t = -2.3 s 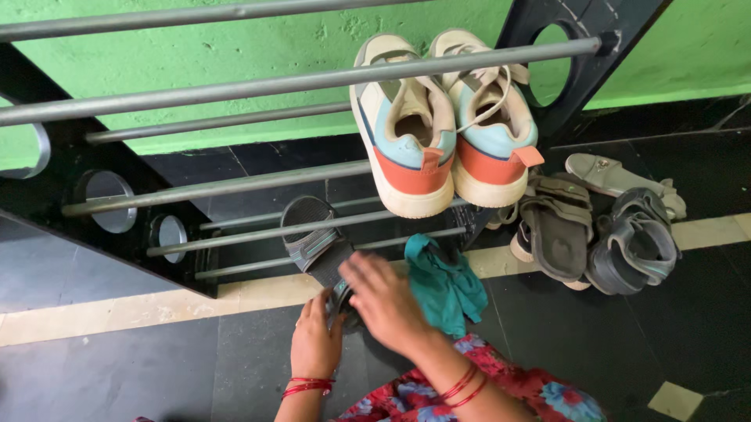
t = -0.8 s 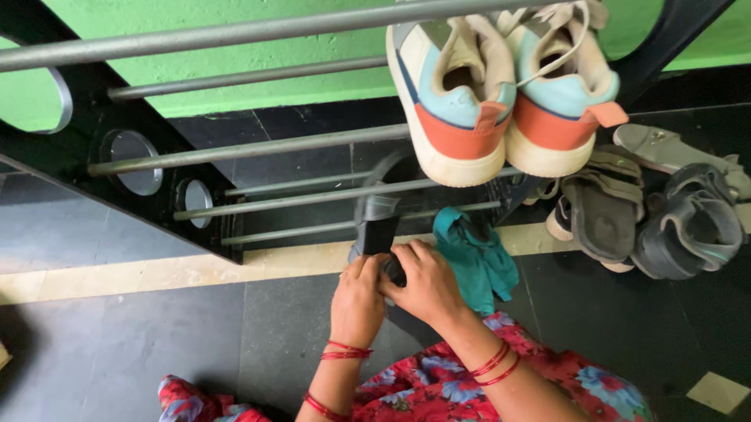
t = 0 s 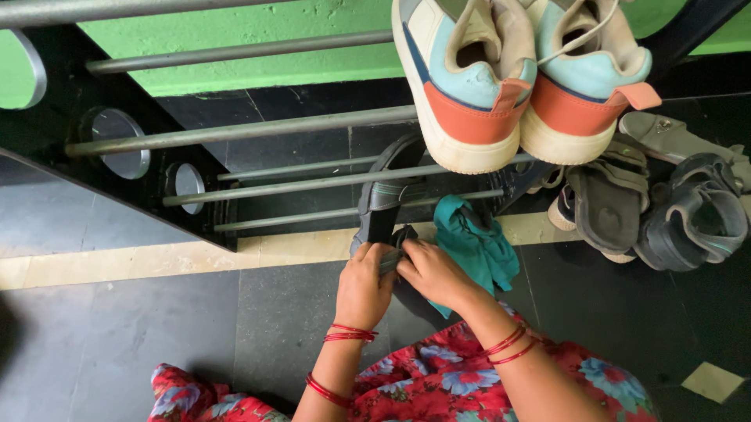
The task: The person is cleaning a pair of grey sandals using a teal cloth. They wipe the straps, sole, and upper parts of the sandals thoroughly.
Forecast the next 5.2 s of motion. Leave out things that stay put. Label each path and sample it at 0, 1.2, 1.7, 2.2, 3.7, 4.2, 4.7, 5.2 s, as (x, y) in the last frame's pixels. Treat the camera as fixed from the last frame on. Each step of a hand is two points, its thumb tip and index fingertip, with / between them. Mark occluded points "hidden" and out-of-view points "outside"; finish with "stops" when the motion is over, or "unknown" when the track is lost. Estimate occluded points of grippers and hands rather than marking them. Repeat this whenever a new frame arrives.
grey strapped sandal: (383, 213) (386, 209) (390, 212) (387, 212) (378, 225) stops
teal cloth: (475, 246) (475, 246) (475, 246) (475, 246) (475, 246) (475, 246) (454, 258) (442, 272)
left hand: (391, 271)/(391, 252) (386, 260)/(371, 238) (387, 265)/(377, 230) (409, 263)/(398, 227) (383, 242)/(375, 238) (306, 221)/(311, 219) (353, 234)/(325, 229) (325, 233)/(331, 234)
right hand: (399, 261)/(409, 259) (459, 217)/(451, 218) (493, 198)/(486, 206) (428, 249)/(421, 229) (412, 253)/(413, 227) (427, 237)/(442, 226) (453, 248)/(476, 209) (433, 249)/(456, 223)

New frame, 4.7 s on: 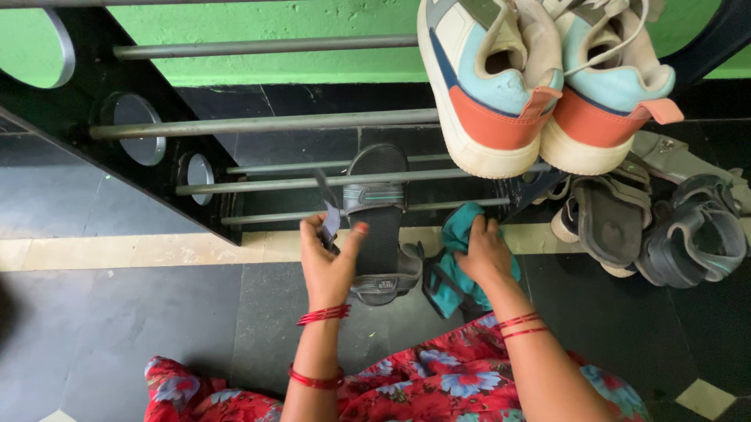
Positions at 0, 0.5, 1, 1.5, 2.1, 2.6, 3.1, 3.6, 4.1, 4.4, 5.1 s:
grey strapped sandal: (377, 226) (378, 224) (385, 225) (376, 208) (403, 229) (409, 239) (403, 230) (385, 227) (390, 237) (397, 231) (395, 226)
teal cloth: (461, 260) (450, 276) (460, 269) (443, 260) (433, 239) (424, 269) (487, 238) (459, 266) (457, 239) (475, 240) (480, 220)
left hand: (360, 233)/(332, 227) (331, 232)/(335, 233) (358, 238)/(346, 233) (351, 236)/(357, 229) (369, 242)/(383, 232) (341, 238)/(380, 239) (329, 236)/(372, 221) (379, 243)/(374, 222) (378, 247)/(386, 226) (398, 256)/(370, 216) (386, 253)/(362, 235)
right hand: (455, 253)/(480, 216) (435, 253)/(460, 229) (457, 228)/(456, 209) (413, 264)/(397, 241) (427, 241)/(424, 211) (421, 269)/(405, 256) (473, 213)/(471, 181) (442, 254)/(427, 224) (452, 232)/(450, 201) (475, 212)/(485, 193) (435, 236)/(433, 232)

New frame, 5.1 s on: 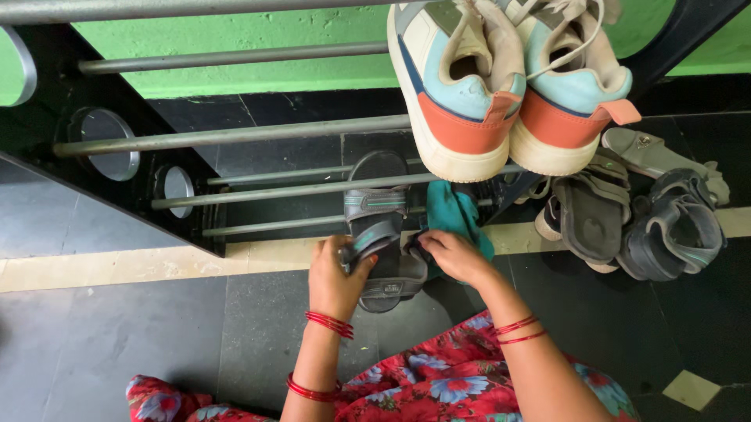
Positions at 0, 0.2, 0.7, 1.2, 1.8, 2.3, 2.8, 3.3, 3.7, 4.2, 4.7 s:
grey strapped sandal: (380, 232) (384, 239) (381, 242) (380, 242) (392, 232) (404, 240) (402, 241) (407, 246) (369, 262) (372, 270) (365, 261)
teal cloth: (455, 218) (455, 218) (455, 218) (455, 218) (455, 218) (447, 226) (427, 228) (436, 238) (448, 271) (396, 319) (415, 284)
left hand: (372, 259)/(347, 242) (383, 266)/(344, 254) (375, 261)/(363, 261) (380, 295)/(368, 259) (385, 276)/(375, 260) (414, 280)/(377, 212) (414, 277)/(383, 217) (433, 296)/(393, 246) (385, 324)/(327, 259) (379, 331)/(329, 250) (369, 319)/(314, 257)
right hand: (421, 240)/(419, 237) (404, 261)/(411, 232) (405, 255)/(403, 217) (404, 254)/(399, 239) (442, 226)/(451, 196) (457, 225)/(470, 191) (437, 227)/(450, 195) (438, 221)/(451, 193) (443, 214)/(450, 195) (382, 254)/(392, 229) (407, 230)/(423, 210)

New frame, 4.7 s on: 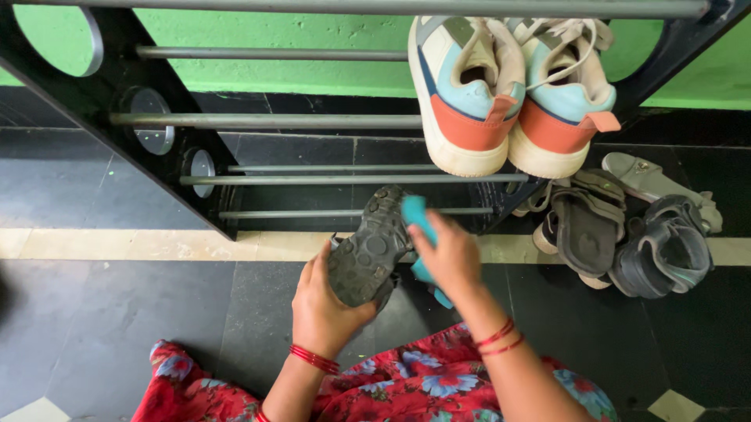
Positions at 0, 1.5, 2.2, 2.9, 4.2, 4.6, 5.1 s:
grey strapped sandal: (371, 249) (369, 248) (368, 257) (366, 255) (377, 262) (384, 261) (379, 253)
teal cloth: (420, 240) (453, 255) (439, 269) (396, 272) (442, 259) (444, 262) (430, 271)
left hand: (371, 302)/(324, 241) (363, 305)/(303, 239) (346, 299)/(355, 269) (356, 296)/(340, 265) (367, 294)/(352, 254) (367, 291)/(350, 253) (362, 274)/(336, 242)
right hand: (411, 225)/(427, 209) (438, 218)/(452, 209) (406, 233)/(414, 216) (360, 278)/(369, 260) (436, 216)/(436, 209) (446, 215)/(440, 214) (442, 217)/(433, 220)

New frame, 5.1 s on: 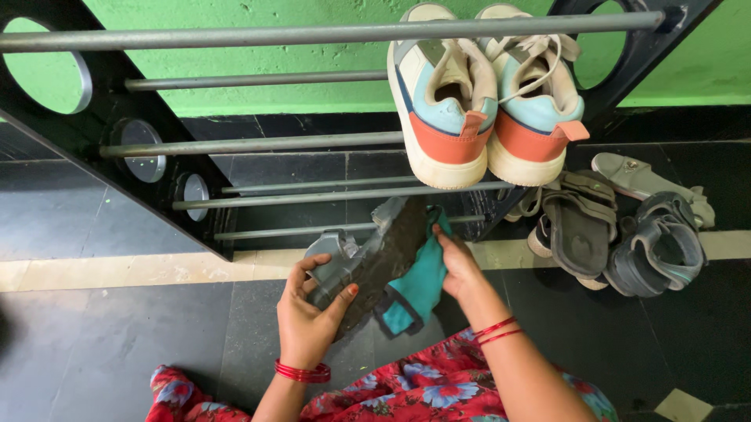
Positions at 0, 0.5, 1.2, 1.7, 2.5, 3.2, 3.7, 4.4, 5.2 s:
grey strapped sandal: (371, 265) (367, 258) (337, 248) (326, 246) (345, 243) (351, 243) (359, 241) (355, 244) (364, 243)
teal cloth: (419, 281) (410, 285) (386, 292) (358, 297) (366, 307) (425, 267) (391, 258) (425, 269) (451, 248)
left hand: (354, 287)/(328, 256) (339, 277)/(317, 267) (302, 274)/(310, 272) (299, 274)/(327, 266) (306, 270)/(340, 262) (311, 262)/(352, 263) (325, 264)/(357, 268) (317, 265)/(357, 266) (346, 284)/(336, 252)
right hand: (435, 225)/(427, 229) (420, 233)/(408, 242) (364, 269)/(369, 262) (333, 310)/(352, 300) (342, 321)/(354, 301) (423, 242)/(417, 223) (388, 268)/(383, 248) (414, 264)/(408, 250) (396, 252)/(398, 224)

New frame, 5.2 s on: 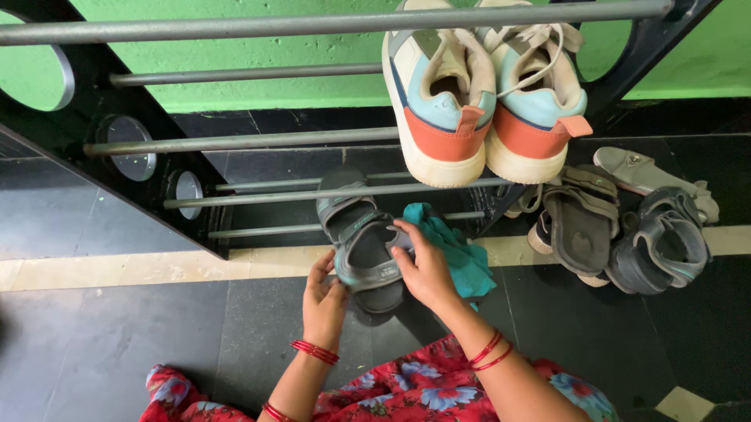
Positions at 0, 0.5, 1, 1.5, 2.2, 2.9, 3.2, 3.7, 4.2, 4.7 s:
left hand: (344, 282)/(334, 249) (366, 291)/(346, 260) (361, 284)/(350, 270) (369, 288)/(361, 267) (376, 300)/(370, 274) (372, 293)/(365, 265) (363, 287)/(363, 253) (351, 280)/(354, 258) (393, 265)/(390, 252) (381, 279)/(393, 257)
right hand: (394, 250)/(397, 222) (393, 253)/(397, 245) (391, 267)/(393, 250) (392, 272)/(378, 251) (376, 280)/(385, 273) (379, 269)/(383, 269) (376, 280)/(374, 266) (441, 219)/(438, 216) (407, 246)/(401, 246) (411, 268)/(401, 242)

